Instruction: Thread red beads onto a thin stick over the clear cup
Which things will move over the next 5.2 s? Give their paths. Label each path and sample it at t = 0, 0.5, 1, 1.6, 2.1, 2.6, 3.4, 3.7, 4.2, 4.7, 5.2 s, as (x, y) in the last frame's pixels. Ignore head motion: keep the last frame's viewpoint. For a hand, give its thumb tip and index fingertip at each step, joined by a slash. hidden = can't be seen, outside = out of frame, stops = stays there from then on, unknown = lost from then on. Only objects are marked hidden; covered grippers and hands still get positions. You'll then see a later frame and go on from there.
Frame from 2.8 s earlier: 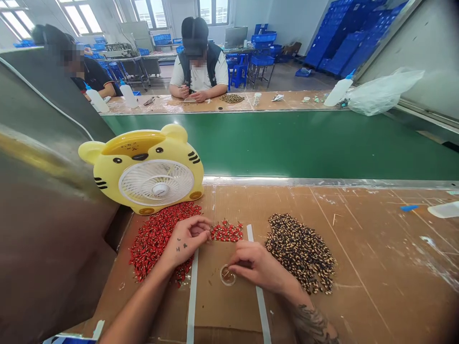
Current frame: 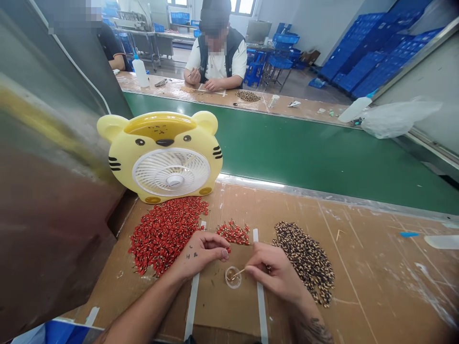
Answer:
red bead: (229, 251) (218, 239) (217, 238) (217, 237) (219, 239) (219, 238) (219, 240) (221, 239) (237, 229) hidden hidden
left hand: (231, 253)/(230, 248) (220, 238)/(219, 234) (218, 236)/(217, 231) (218, 237)/(217, 231) (219, 240)/(218, 237) (218, 238)/(220, 237) (219, 241)/(220, 241) (220, 240)/(224, 238) (198, 219)/(204, 219) (202, 226)/(205, 232) (202, 227)/(204, 230)
right hand: (247, 268)/(250, 274) (237, 220)/(233, 222) (239, 221)/(232, 224) (235, 221)/(230, 222) (222, 237)/(222, 238) (221, 236)/(219, 239) (222, 239)/(218, 242) (222, 238)/(219, 242) (239, 227)/(236, 232) (250, 247)/(244, 251) (245, 284)/(242, 283)

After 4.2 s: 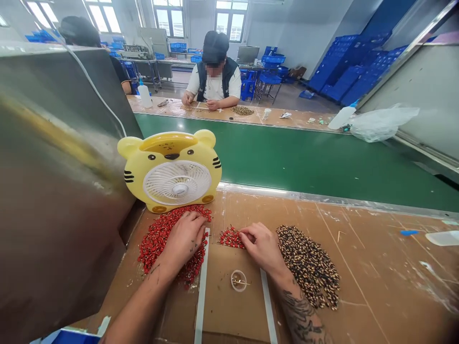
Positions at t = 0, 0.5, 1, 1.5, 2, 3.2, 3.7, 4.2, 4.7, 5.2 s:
red bead: hidden hidden hidden (225, 243) (224, 248) (229, 250) stops
black and gold bead: hidden hidden hidden hidden hidden hidden hidden (271, 240) (235, 249) (235, 251)
left hand: (202, 225)/(208, 225) (207, 233)/(210, 239) (207, 234)/(209, 237) (225, 245)/(231, 246) (225, 248)/(226, 245) (229, 254)/(229, 250) (228, 254)/(228, 251) (230, 254)/(229, 251) (227, 252)/(233, 252) (226, 254)/(234, 253)
right hand: (241, 232)/(239, 237) (252, 249)/(247, 253) (250, 286)/(248, 286) (242, 274)/(240, 281) (243, 272)/(244, 281) (245, 275)/(252, 284) (279, 240)/(276, 248) (274, 241)/(272, 246) (238, 252)/(234, 251) (238, 254)/(235, 256)

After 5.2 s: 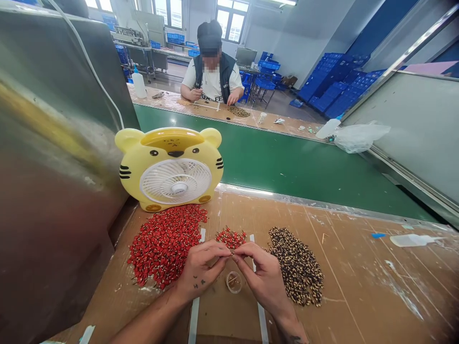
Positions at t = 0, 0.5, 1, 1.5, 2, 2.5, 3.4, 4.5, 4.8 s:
thin wooden stick: (235, 283) (235, 283) (235, 283) (235, 283) (235, 283) (235, 283) (233, 282) (245, 260) (238, 255)
red bead: (231, 254) (231, 254) (230, 253) (231, 253) (244, 237) hidden hidden hidden hidden
red bead: hidden hidden hidden hidden hidden hidden (220, 244) (227, 254) (227, 255)
left hand: (225, 257)/(234, 256) (225, 257)/(235, 257) (226, 254)/(232, 254) (228, 255)/(236, 253) (199, 236)/(204, 237) (204, 230)/(213, 231) (221, 245)/(221, 242) (228, 257)/(228, 252) (229, 258)/(229, 254)
right hand: (237, 257)/(234, 259) (237, 257)/(235, 262) (238, 258)/(232, 259) (236, 255)/(234, 258) (248, 236)/(245, 238) (246, 279)/(245, 277) (235, 282)/(237, 288) (254, 258)/(255, 268) (248, 254)/(248, 263)

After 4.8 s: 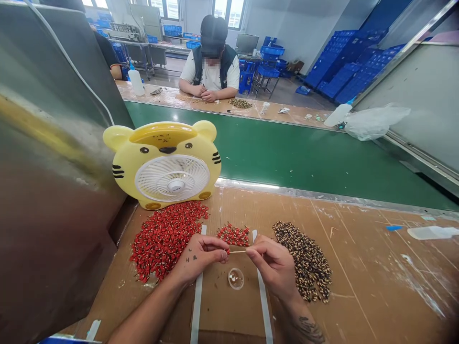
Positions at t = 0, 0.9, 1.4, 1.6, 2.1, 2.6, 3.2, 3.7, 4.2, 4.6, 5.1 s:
thin wooden stick: (239, 252) (239, 278) stops
red bead: (227, 252) (228, 250) (226, 249) (226, 248) (227, 248) (227, 250) (228, 250) (228, 251) (230, 246) (241, 232) hidden
black and gold bead: hidden hidden (270, 235) (248, 246) (230, 248) (228, 250) hidden hidden hidden hidden hidden
left hand: (229, 255)/(230, 251) (228, 252)/(228, 248) (228, 250)/(227, 247) (228, 253)/(228, 247) (226, 250)/(231, 250) (224, 249)/(233, 250) (225, 252)/(233, 250) (225, 252)/(231, 252) (225, 246)/(231, 237) (201, 229)/(205, 230) (203, 228)/(203, 233)
right hand: (249, 250)/(249, 260) (281, 237)/(275, 239) (273, 236)/(270, 240) (252, 247)/(249, 248) (233, 251)/(229, 252) (232, 253)/(230, 255) (232, 252)/(233, 253) (235, 253)/(233, 258) (238, 246)/(236, 250) (243, 232)/(241, 236) (252, 257)/(252, 262)

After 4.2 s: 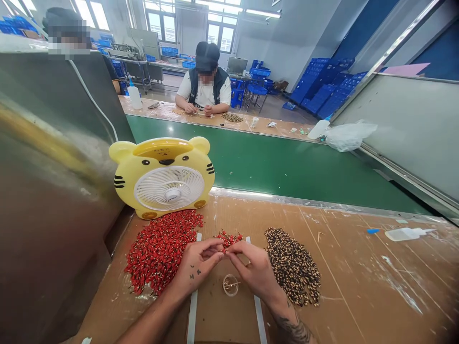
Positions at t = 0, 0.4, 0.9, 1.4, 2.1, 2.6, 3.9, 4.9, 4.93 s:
thin wooden stick: (234, 284) (234, 284) (234, 284) (233, 283) (229, 284) (229, 284) (229, 281) (231, 257) (231, 257)
red bead: (224, 251) (235, 238) hidden hidden hidden hidden hidden hidden hidden
red bead: hidden hidden hidden (215, 244) (214, 246) (215, 249) (219, 254) (222, 259) (222, 259)
left hand: (220, 252)/(225, 243) (197, 236)/(200, 237) (199, 235)/(198, 241) (213, 246)/(214, 245) (215, 248)/(215, 249) (215, 251)/(215, 253) (220, 258)/(223, 254) (222, 261)/(224, 258) (222, 262)/(224, 259)
right hand: (232, 251)/(230, 255) (237, 238)/(235, 242) (245, 262)/(245, 267) (235, 282)/(235, 287) (231, 287)/(232, 291) (231, 282)/(232, 286) (233, 279)/(238, 287) (241, 254)/(241, 264) (241, 254)/(241, 264)

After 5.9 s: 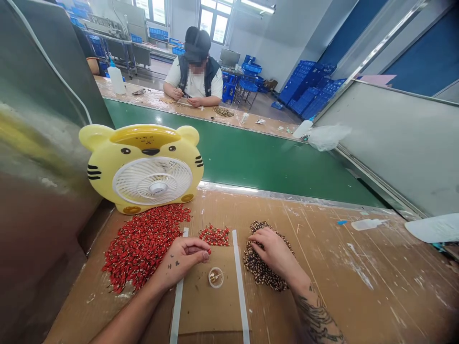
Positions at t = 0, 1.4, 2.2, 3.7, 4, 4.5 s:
red bead: (209, 252) (212, 254) (211, 251) (211, 251) (211, 252) (232, 234)
black and gold bead: (250, 240) (215, 250) (213, 250) hidden hidden hidden
left hand: (210, 256)/(211, 252) (211, 258)/(215, 253) (208, 254)/(217, 254) (208, 252)/(213, 252) (208, 252)/(214, 253) (184, 233)/(190, 229)
right hand: (254, 241)/(249, 244) (220, 252)/(215, 255) (217, 255)/(214, 251) (217, 251)/(214, 254) (216, 252)/(213, 255) (234, 236)/(232, 234)

